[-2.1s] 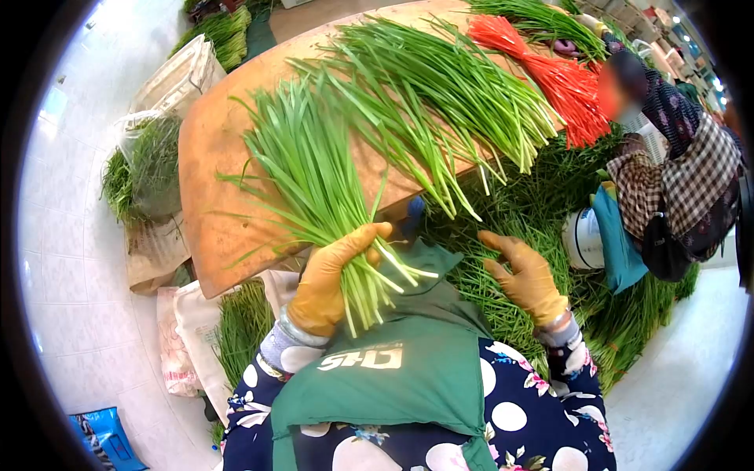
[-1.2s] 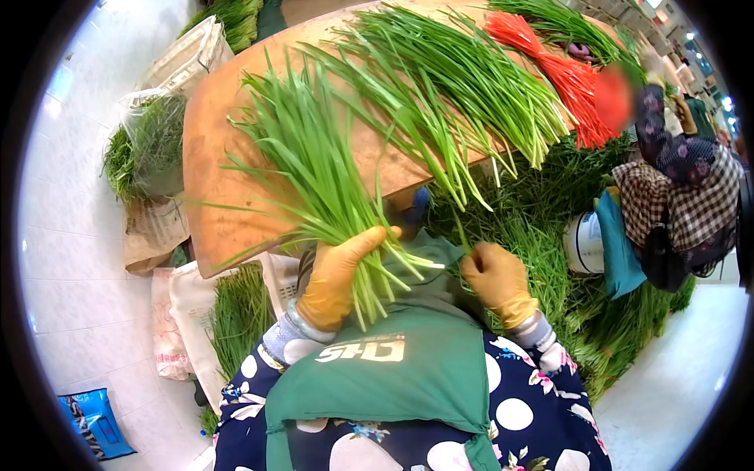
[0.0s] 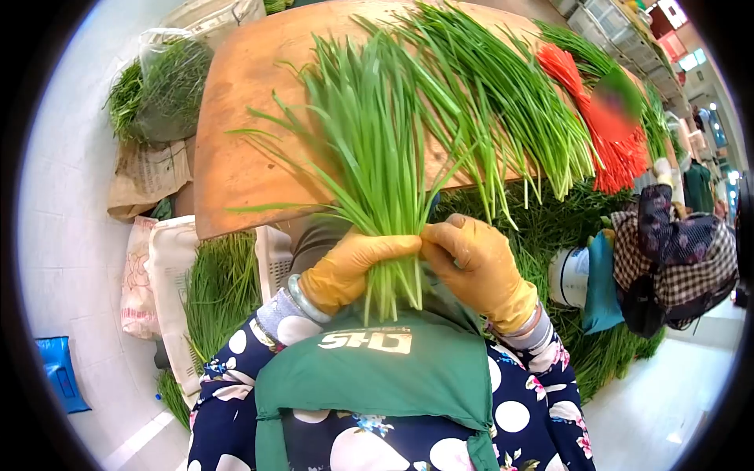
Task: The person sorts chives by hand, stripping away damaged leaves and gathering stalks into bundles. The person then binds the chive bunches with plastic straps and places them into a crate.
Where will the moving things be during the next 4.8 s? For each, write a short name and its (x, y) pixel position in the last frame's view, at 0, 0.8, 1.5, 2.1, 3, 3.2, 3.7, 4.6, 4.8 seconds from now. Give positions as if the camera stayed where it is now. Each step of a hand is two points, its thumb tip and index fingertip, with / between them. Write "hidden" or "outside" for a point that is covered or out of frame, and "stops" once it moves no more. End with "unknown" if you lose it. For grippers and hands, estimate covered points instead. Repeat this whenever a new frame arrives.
large bunch of chives: (379, 177) (374, 181) (373, 157) (496, 17) outside outside (262, 26) (314, 137) (327, 157)
left hand: (409, 243)/(421, 221) (403, 249)/(418, 233) (385, 235)/(403, 207) (421, 295)/(445, 235) (367, 110)/(383, 74) (373, 135)/(382, 88) (309, 93)/(354, 78) (323, 134)/(364, 107) (288, 166)/(302, 193)
right hand: (428, 248)/(433, 241) (447, 266)/(445, 249) (386, 294)/(371, 288) (452, 164)/(431, 68) outside (284, 24)/(293, 5) outside (336, 260)/(298, 252) (338, 256)/(327, 259)

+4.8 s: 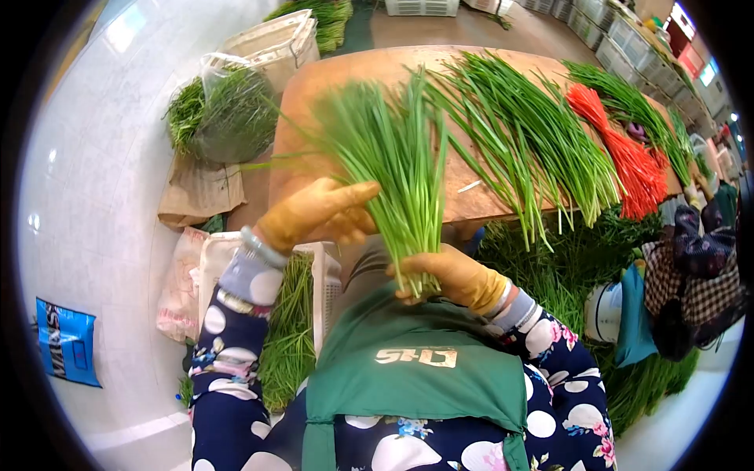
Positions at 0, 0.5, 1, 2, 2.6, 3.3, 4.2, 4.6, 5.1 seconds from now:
large bunch of chives: (398, 183) (389, 185) (374, 206) (395, 182) (605, 112) (607, 104) (255, 148) (277, 146) (330, 126)
red plastic strap: hidden hidden hidden hidden (609, 203) (705, 227) (400, 152) (382, 162) (402, 145)
left hand: (369, 186)/(375, 211) (390, 262)/(391, 266) (383, 244)/(413, 252) (399, 181)/(420, 168) (625, 123)/(623, 126) (623, 101)/(624, 105) (265, 148)/(284, 158) (282, 139)/(305, 155) (345, 135)/(362, 134)
right hand: (404, 264)/(391, 270) (397, 266)/(383, 266) (380, 293)/(370, 295) (633, 244)/(629, 241) (629, 211)/(627, 214) (720, 262)/(714, 260) (312, 194)/(329, 190) (379, 157)/(381, 155) (363, 105)/(348, 120)

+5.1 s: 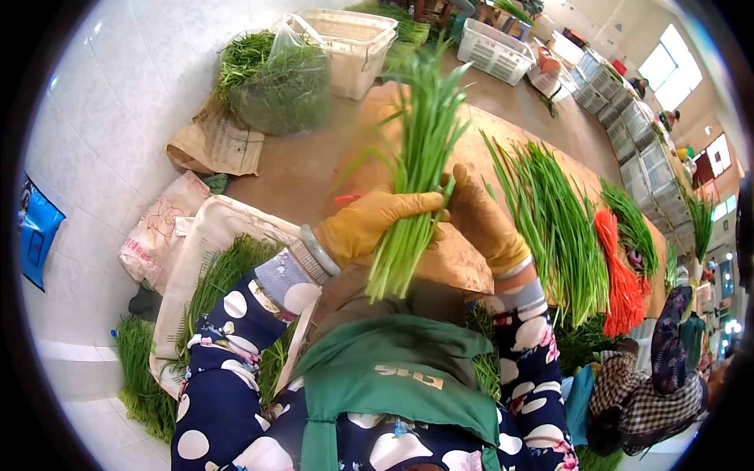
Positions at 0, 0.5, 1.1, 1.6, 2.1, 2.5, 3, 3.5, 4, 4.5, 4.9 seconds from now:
large bunch of chives: (418, 177) (481, 73) (457, 88) (410, 181) (402, 184) (397, 186) (393, 187) (391, 185) (390, 189) (385, 184) (383, 183)
left hand: (438, 198)/(445, 200) (473, 144)/(480, 127) (460, 120)/(465, 110) (421, 185)/(398, 168) (387, 182)/(364, 179) (358, 212)/(365, 188) (358, 235)/(356, 192) (358, 240)/(360, 198) (358, 219)/(360, 194) (358, 217)/(363, 200) (367, 223)/(365, 198)
right hand: (456, 173)/(429, 174) (468, 62)/(466, 48) (456, 62)/(447, 56) (414, 144)/(408, 149) (452, 211)/(458, 212) (424, 237)/(436, 242) (414, 238)/(431, 243) (410, 232)/(422, 231) (406, 221)/(422, 220) (356, 240)/(359, 229) (360, 252)/(361, 223)

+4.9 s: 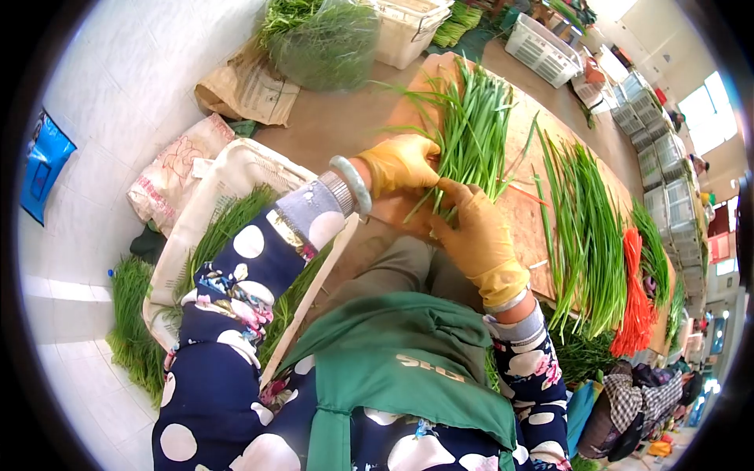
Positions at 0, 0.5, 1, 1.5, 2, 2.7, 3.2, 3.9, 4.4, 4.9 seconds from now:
small bunch of chives: hidden hidden hidden hidden hidden (606, 283) (608, 345) (598, 328) (574, 345) (557, 286)
left hand: (445, 188)/(437, 162) (443, 182)/(441, 163) (466, 150)/(432, 138) (474, 166)/(469, 130) (474, 148)/(476, 119) (539, 159)/(556, 126) (590, 351)/(581, 342) (590, 358)/(589, 356) (589, 386)/(589, 384) (552, 304)/(552, 309)
right hand: (435, 218)/(442, 185) (438, 209)/(443, 193) (506, 190)/(514, 170) (480, 183)/(497, 161) (478, 187)/(498, 164) (603, 333)/(582, 340) (593, 398)/(573, 402) (528, 399)/(526, 397) (551, 392)/(540, 387) (570, 324)/(561, 319)

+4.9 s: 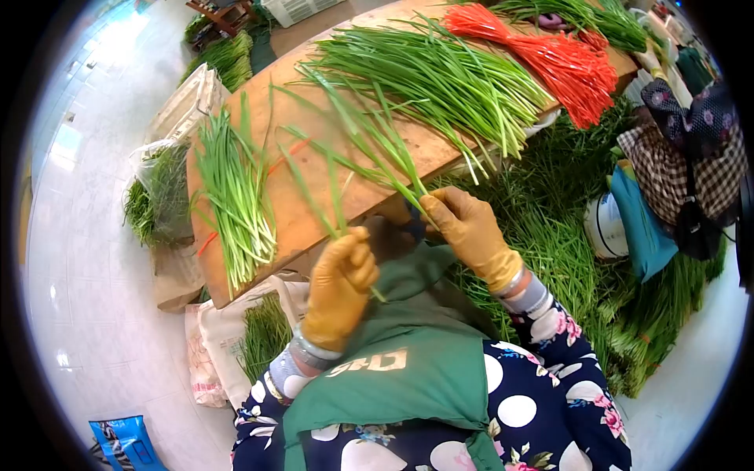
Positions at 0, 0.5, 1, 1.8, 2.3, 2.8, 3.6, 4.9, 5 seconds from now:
small bunch of chives: (332, 218) (371, 199) (354, 213) (356, 195) (334, 183) (337, 176) (364, 189) (353, 175) (333, 171)
left hand: (347, 237)/(366, 232) (407, 223)/(413, 219) (374, 233)/(390, 226) (373, 212)/(389, 223) (352, 199)/(380, 197) (350, 188)/(387, 169) (390, 219)/(412, 208) (384, 211)/(406, 205) (357, 198)/(384, 191)
right hand: (428, 206)/(429, 203) (435, 235)/(437, 243) (475, 222)/(476, 211) (569, 294)/(576, 286) (453, 184)/(470, 195) (484, 166)/(493, 172) (441, 245)/(434, 256) (523, 183)/(539, 190) (499, 133)/(519, 142)

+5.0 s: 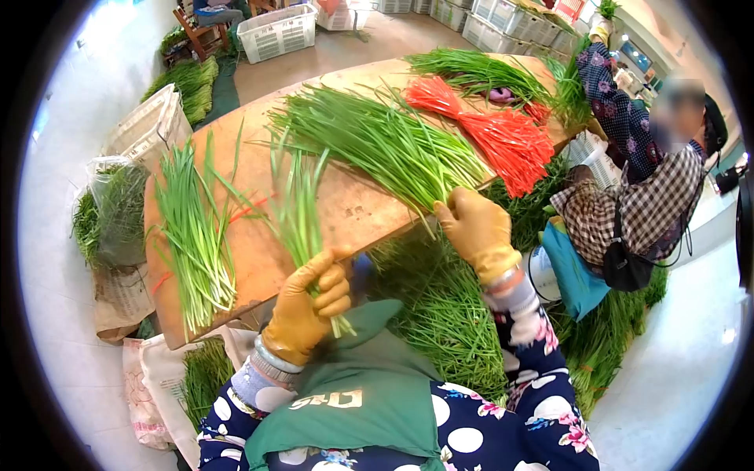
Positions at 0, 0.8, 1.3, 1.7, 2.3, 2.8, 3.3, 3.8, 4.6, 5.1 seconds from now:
small bunch of chives: (303, 230) (298, 230) (305, 222) (300, 232) (282, 211) (323, 223) (289, 234) (266, 221) (306, 230) (287, 231)
left hand: (323, 255)/(346, 251) (325, 253)/(345, 254) (333, 247)/(347, 245) (327, 262)/(342, 259) (304, 233)/(330, 211) (363, 263)/(375, 256) (311, 253)/(337, 235) (294, 229)/(326, 214) (338, 257)/(349, 255) (313, 254)/(338, 244)
right hand: (444, 205)/(459, 212) (435, 230)/(442, 220) (406, 308)/(414, 306) (388, 275)/(401, 272) (440, 221)/(458, 223) (382, 304)/(391, 304) (426, 214)/(434, 201) (443, 204)/(421, 214) (425, 298)/(430, 304) (442, 223)/(453, 213)

